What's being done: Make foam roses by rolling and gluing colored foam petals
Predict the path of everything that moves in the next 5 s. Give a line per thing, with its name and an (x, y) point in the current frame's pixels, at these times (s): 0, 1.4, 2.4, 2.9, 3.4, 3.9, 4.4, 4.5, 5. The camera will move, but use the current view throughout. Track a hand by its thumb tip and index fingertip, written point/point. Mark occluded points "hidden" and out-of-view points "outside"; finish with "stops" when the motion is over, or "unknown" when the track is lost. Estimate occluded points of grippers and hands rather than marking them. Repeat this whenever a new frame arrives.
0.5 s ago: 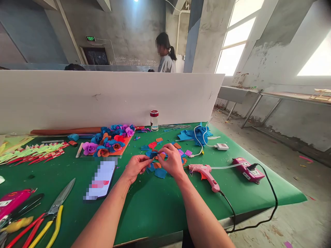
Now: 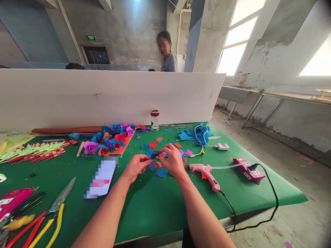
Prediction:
left hand: (156, 161)/(152, 163) (155, 160)/(152, 163) (154, 159)/(152, 161) (150, 155)/(150, 154) (152, 156)/(152, 155) (152, 156)/(152, 155) (152, 156)/(150, 155) (153, 156)/(151, 155) (150, 154)/(148, 155)
right hand: (161, 155)/(159, 154) (160, 155)/(158, 155) (164, 151)/(161, 152) (162, 146)/(156, 152) stops

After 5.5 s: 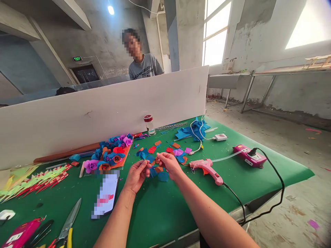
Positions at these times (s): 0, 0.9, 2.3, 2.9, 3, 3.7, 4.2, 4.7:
pink hot glue gun: (207, 168) (207, 168) (195, 162) (168, 167) (169, 167) (168, 166) stops
left hand: (147, 162)/(149, 162) (151, 163)/(153, 164) (150, 165)/(154, 165) (150, 166)/(152, 170) (150, 166)/(152, 171) (151, 166)/(152, 171) stops
right hand: (157, 153)/(158, 159) (155, 155)/(156, 159) (197, 167)/(192, 171) (168, 180)/(168, 178) (168, 180)/(168, 178) (168, 179)/(166, 170) (168, 178)/(166, 170) (167, 177)/(163, 164)

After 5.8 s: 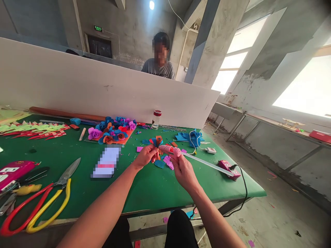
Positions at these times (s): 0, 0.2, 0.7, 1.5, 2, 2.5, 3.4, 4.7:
pink hot glue gun: (172, 152) (178, 151) (176, 151) (175, 150) (177, 150) (175, 150) (196, 165) (199, 168)
right hand: (173, 159)/(172, 152) (178, 159)/(176, 154) (176, 159)/(174, 152) (176, 158)/(174, 151) (176, 158)/(174, 152) (176, 158)/(175, 151) (197, 166)/(201, 170) (167, 142)/(154, 143)

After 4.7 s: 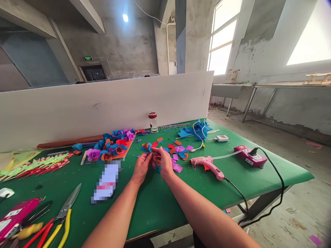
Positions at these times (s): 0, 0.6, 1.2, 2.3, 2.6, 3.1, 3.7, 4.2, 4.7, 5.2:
blue and orange foam rose: (148, 147) (148, 148) (147, 148) (144, 147) (145, 150) (152, 148) (146, 150) (145, 154) (141, 156) (135, 165)
left hand: (154, 153)/(154, 157) (154, 154)/(155, 156) (154, 154)/(155, 156) (151, 153)/(154, 154) (147, 153)/(150, 155) (149, 153)/(152, 159) (133, 151)/(136, 153) (139, 152)/(137, 154) (140, 154)/(135, 155) (139, 153)/(131, 164)
right hand: (162, 145)/(150, 149) (162, 145)/(151, 150) (147, 156)/(151, 147) (160, 146)/(160, 148) (155, 152)/(152, 148) (149, 153)/(151, 158) (145, 157)/(142, 159) (145, 159)/(142, 162) (145, 159)/(143, 165) (143, 164)/(140, 168)

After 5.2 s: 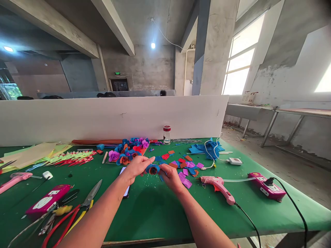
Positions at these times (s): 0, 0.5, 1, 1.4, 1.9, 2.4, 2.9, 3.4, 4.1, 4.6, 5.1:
blue and orange foam rose: (153, 169) (155, 167) (159, 161) (157, 164) (156, 164) (157, 164) (169, 154) (166, 154) (162, 158) (156, 158) (156, 157)
left hand: (159, 159)/(150, 168) (157, 162)/(153, 164) (155, 155)/(153, 160) (159, 157)/(155, 162) (158, 156)/(154, 158) (158, 157)/(154, 154) (157, 164)/(156, 163) (165, 161)/(163, 159) (165, 164)/(164, 164) (160, 164)/(159, 167) (157, 164)/(156, 166)
right hand: (159, 171)/(155, 173) (159, 171)/(156, 174) (161, 167)/(158, 170) (160, 170)/(157, 172) (161, 169)/(158, 172) (161, 168)/(159, 172) (167, 160)/(166, 162) (165, 161)/(165, 164) (164, 162)/(165, 162) (159, 167)/(159, 168) (182, 156)/(181, 158)

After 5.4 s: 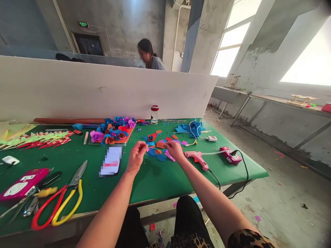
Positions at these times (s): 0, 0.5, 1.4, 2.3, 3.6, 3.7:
blue and orange foam rose: (144, 146) (141, 145) hidden (137, 149) (153, 150) (152, 150)
blue foam petal: (152, 153) (151, 152) (150, 151) (149, 157) (160, 167) (160, 168)
right hand: (165, 144)/(163, 149) (153, 153)/(152, 153) (156, 152)/(154, 153) (164, 141)/(165, 145) (202, 160)/(205, 164) (201, 161)/(204, 164)

